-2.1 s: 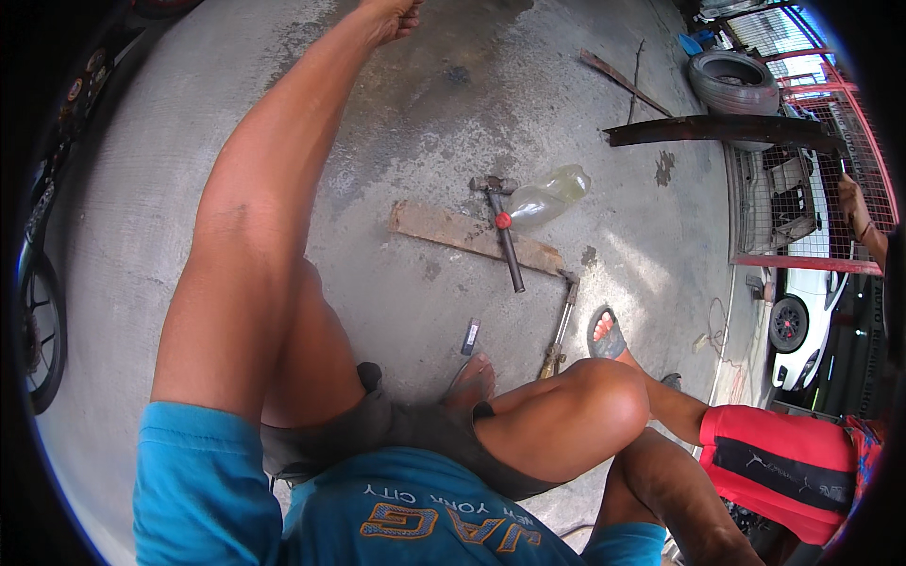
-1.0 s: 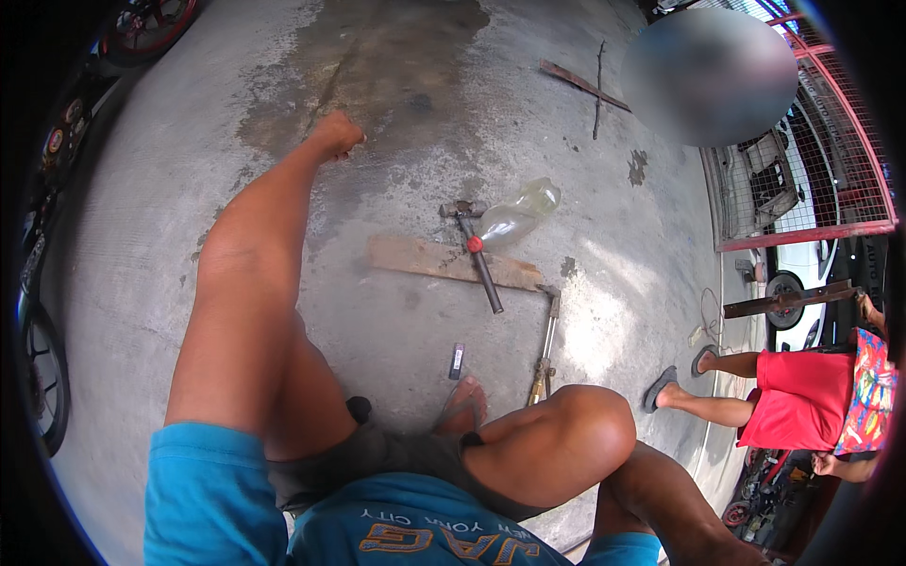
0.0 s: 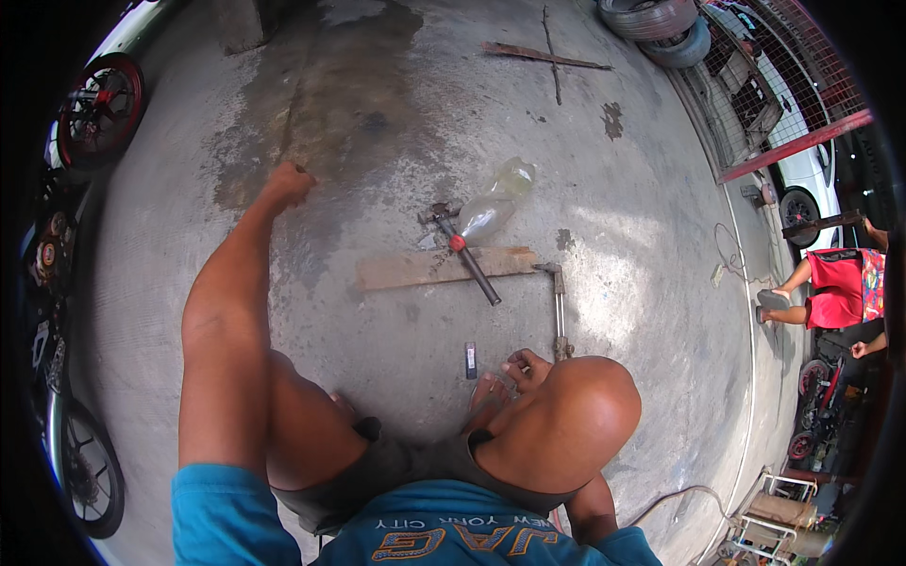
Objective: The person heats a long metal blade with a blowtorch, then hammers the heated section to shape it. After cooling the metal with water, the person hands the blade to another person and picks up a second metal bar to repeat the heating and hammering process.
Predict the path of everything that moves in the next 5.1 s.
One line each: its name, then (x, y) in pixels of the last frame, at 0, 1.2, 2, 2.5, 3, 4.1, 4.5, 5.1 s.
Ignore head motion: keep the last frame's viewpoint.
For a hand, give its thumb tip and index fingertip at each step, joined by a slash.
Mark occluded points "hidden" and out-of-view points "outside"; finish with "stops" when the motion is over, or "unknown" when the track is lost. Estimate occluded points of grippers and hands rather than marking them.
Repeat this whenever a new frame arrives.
metal blowtorch with hose: (561, 334) (561, 334) (559, 348) (613, 374) (631, 363) stops
clear plastic bottle with red cap: (494, 205) (494, 205) (494, 205) (494, 205) (494, 205) (584, 188) (619, 221) (622, 236)
left hand: (314, 182)/(306, 188) (302, 191)/(295, 195) (310, 191)/(305, 195) (309, 191)/(304, 196) (314, 188)/(310, 192) (441, 117)/(429, 104) (426, 149)/(426, 127) (527, 206)/(523, 183)
right hand: (503, 367)/(512, 358) (484, 360)/(500, 340) (547, 363)/(561, 361) (596, 379)/(610, 384) (566, 323)/(575, 319) (583, 164)/(602, 160) (621, 194)/(637, 188) (628, 212)/(642, 207)

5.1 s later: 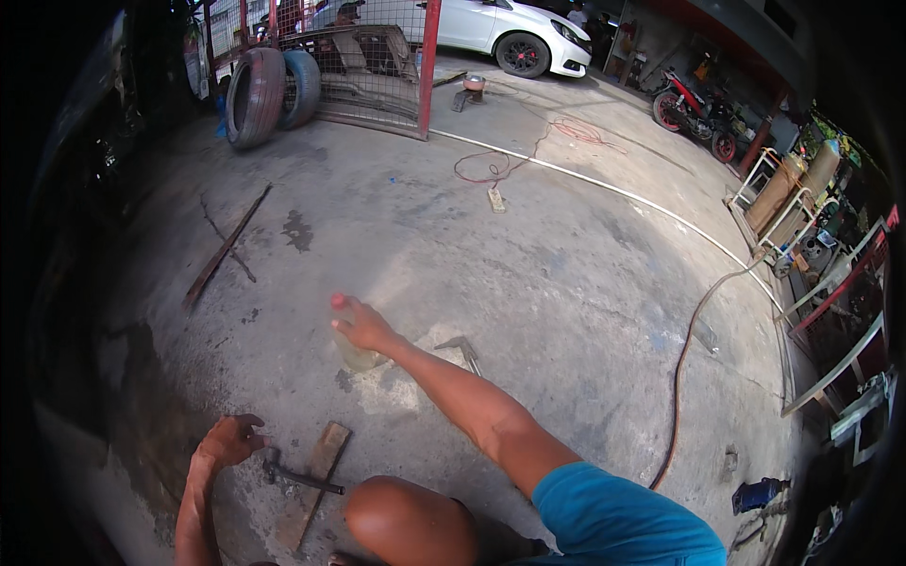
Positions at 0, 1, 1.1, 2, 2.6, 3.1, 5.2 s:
metal-handled hammer: (300, 478) (318, 492) (306, 493) (224, 501) stops
short wooden plank: (313, 484) (316, 442) (306, 443) (244, 499) stops
long rusty flat metal bar: (228, 245) (228, 245) (228, 245) (228, 245) (228, 245) (228, 245) (265, 365)
left hand: (266, 444)/(256, 424) (320, 466)/(313, 440) (306, 464)/(297, 440) (199, 466)/(186, 446) (191, 421)/(192, 431) (191, 337)/(193, 343) (307, 457)/(300, 464)
right hand: (333, 324)/(343, 297) (397, 402)/(408, 376) (369, 396)/(378, 367) (296, 381)/(302, 364) (271, 298)/(281, 281) (274, 308)/(285, 289) (235, 346)/(242, 339)

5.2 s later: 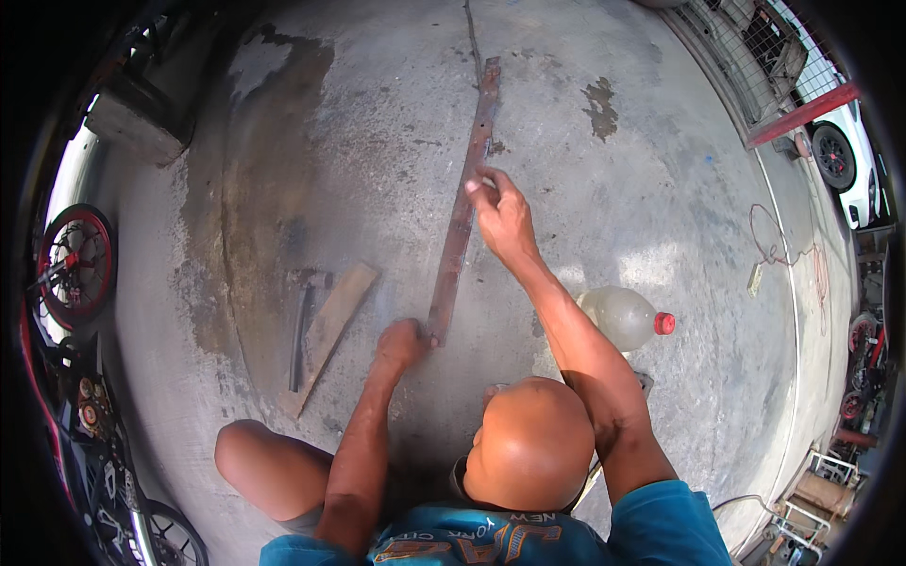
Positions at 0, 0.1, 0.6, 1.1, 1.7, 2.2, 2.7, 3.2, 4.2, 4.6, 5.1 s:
clear plastic bottle with red cap: (619, 318) (619, 318) (619, 318) (615, 287) (587, 336) (633, 284) (629, 294) stops
metal-handled hammer: (299, 325) (299, 325) (299, 325) (299, 325) (299, 325) (299, 325) (299, 325) (299, 325) (395, 323) (443, 321) (545, 325)
long rusty flat metal bar: (466, 201) (475, 198) (476, 184) (500, 190) (501, 168) (497, 178) (500, 176) (451, 179) (413, 180) (441, 189) (474, 204)
left hand: (434, 342)/(418, 337) (428, 338)/(413, 333) (443, 331)/(428, 324) (482, 315)/(484, 326) (487, 304)/(484, 309) (478, 292)/(479, 297) (477, 298)/(471, 296) (419, 264)/(418, 276) (330, 309)/(320, 284) (362, 330)/(342, 309) (428, 341)/(403, 338)
right hand: (480, 190)/(488, 180) (475, 282)/(478, 273) (591, 354)/(634, 325) (593, 311)/(612, 287) (591, 367)/(614, 328) (615, 298)/(640, 278) (602, 324)/(609, 324) (436, 434)/(427, 418) (308, 329)/(300, 304) (423, 328)/(421, 290) (542, 328)/(527, 329)

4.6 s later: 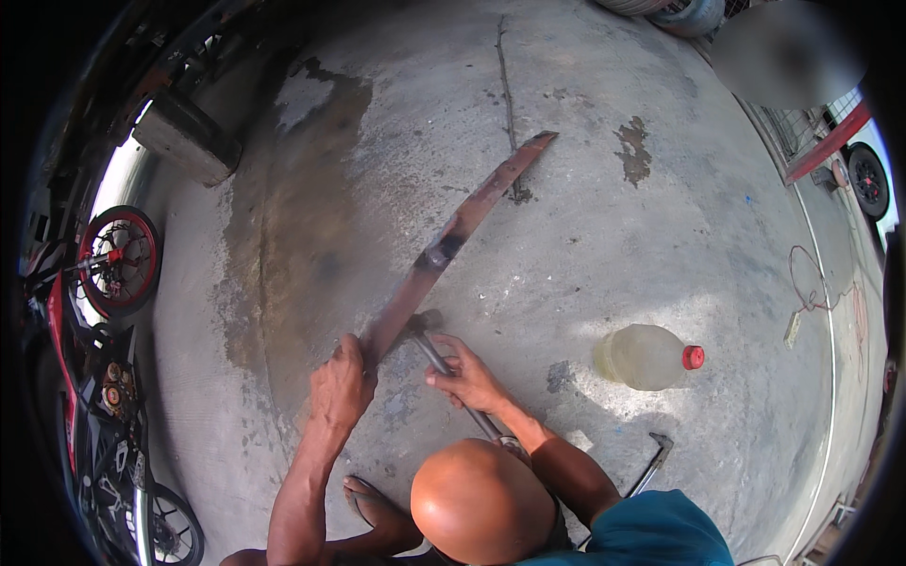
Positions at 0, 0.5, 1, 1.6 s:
metal-handled hammer: (449, 374) (559, 386) (562, 407) (550, 417)
long rusty flat metal bar: (447, 246) (491, 257) (497, 254) (407, 298)
left hand: (370, 374)/(352, 353) (441, 390)/(417, 383) (447, 372)/(431, 376) (272, 403)/(262, 400)
right hand: (430, 378)/(434, 340) (552, 386)/(540, 385) (554, 410)/(547, 417) (547, 415)/(553, 420)

